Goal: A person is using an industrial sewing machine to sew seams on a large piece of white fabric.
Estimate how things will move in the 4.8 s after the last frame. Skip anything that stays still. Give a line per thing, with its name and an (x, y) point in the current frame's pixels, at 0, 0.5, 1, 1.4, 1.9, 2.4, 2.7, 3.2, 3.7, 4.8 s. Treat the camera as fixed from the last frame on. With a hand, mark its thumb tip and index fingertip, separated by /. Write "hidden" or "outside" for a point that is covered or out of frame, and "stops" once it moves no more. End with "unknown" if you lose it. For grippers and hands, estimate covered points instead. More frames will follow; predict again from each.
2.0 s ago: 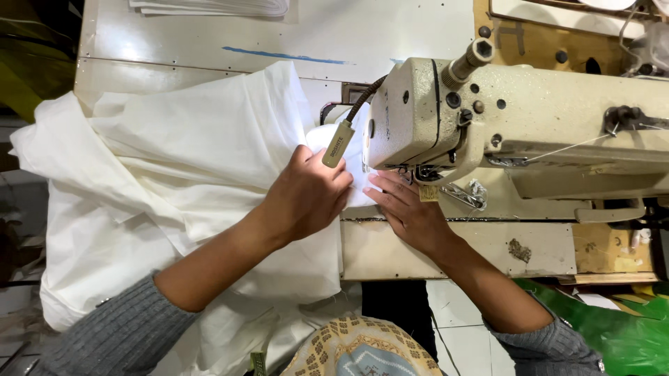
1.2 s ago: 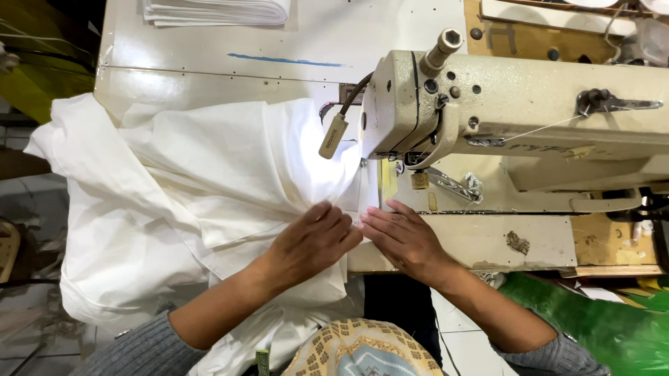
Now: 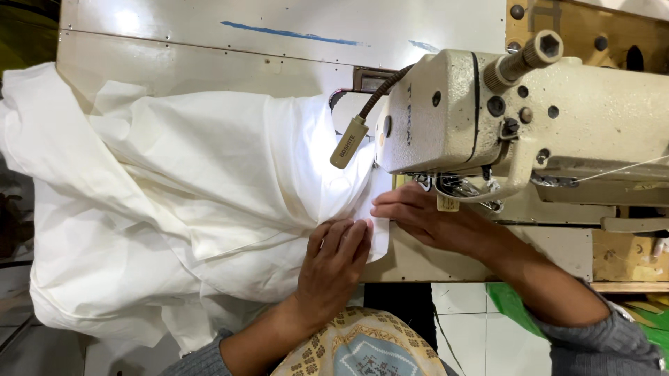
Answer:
large white fabric garment: (199, 198) (196, 206) (195, 202) (197, 196) (195, 195) (196, 192) (197, 192) (197, 187) (195, 179) (200, 173)
left hand: (364, 239)/(370, 227) (359, 249)/(371, 235) (362, 251)/(368, 244) (382, 273)/(379, 207) (384, 268)/(377, 207) (381, 246)/(373, 201) (378, 248)/(374, 200) (376, 240)/(373, 194) (370, 227)/(372, 183) (375, 222)/(376, 179)
right hand: (393, 225)/(373, 216) (374, 194)/(385, 206) (383, 245)/(369, 226) (394, 252)/(377, 230) (391, 243)/(374, 220) (392, 218)/(378, 201) (395, 216)/(379, 198) (400, 213)/(381, 193) (402, 203)/(389, 190) (394, 197)/(381, 182)

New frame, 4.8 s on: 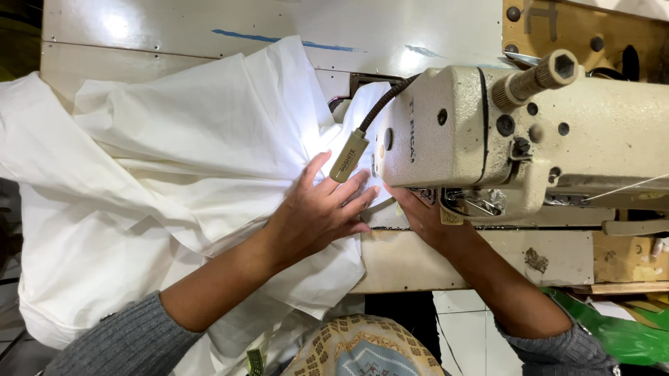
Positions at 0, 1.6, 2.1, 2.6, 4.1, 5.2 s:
large white fabric garment: (193, 186) (181, 208) (132, 218) (130, 270) (126, 276) (123, 274)
left hand: (375, 231)/(375, 187) (366, 205)/(368, 178) (269, 176)/(287, 173) (258, 243)/(272, 239) (288, 266)/(284, 251) (287, 266)/(282, 253)

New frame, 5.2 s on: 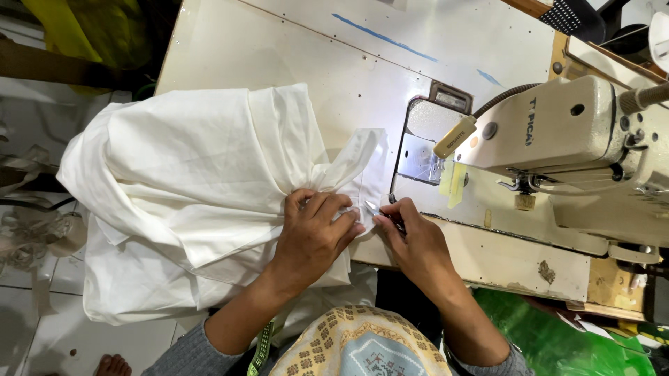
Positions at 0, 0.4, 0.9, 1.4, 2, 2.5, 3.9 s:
small metal thread snips: (385, 215) (385, 213) (407, 231) (379, 215) (385, 219) (396, 215) (393, 228)
left hand: (364, 226)/(355, 217) (366, 227)/(355, 216) (337, 185)/(328, 198) (332, 180)/(329, 195) (332, 180)/(328, 194) (330, 179)/(326, 194) (326, 179)/(326, 194)
right hand: (378, 219)/(385, 214) (372, 214)/(380, 210) (400, 236)/(411, 222) (373, 216)/(381, 208) (377, 224)/(387, 213) (385, 218)/(391, 210) (364, 229)/(394, 185)

